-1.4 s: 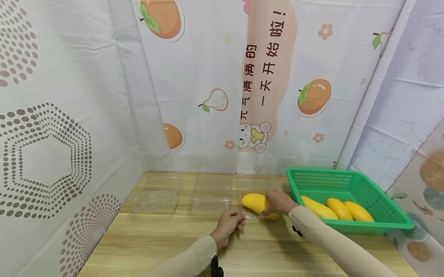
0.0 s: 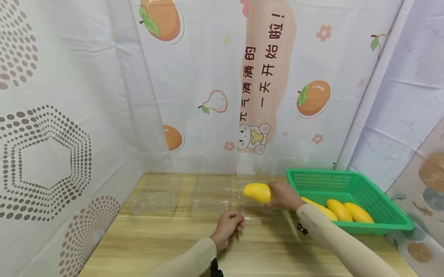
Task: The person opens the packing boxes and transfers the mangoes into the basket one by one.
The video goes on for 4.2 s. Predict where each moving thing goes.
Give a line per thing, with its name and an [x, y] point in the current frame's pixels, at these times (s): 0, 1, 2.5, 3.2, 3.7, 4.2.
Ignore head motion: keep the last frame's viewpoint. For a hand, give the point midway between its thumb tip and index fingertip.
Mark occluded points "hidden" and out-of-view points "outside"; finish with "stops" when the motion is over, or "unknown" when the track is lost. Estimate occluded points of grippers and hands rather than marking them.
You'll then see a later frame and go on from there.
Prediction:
yellow mango: [261, 194] [271, 181] [295, 173] [311, 174] [323, 177] hidden
right hand: [265, 198] [276, 186] [301, 183] [315, 184] [327, 188] unknown

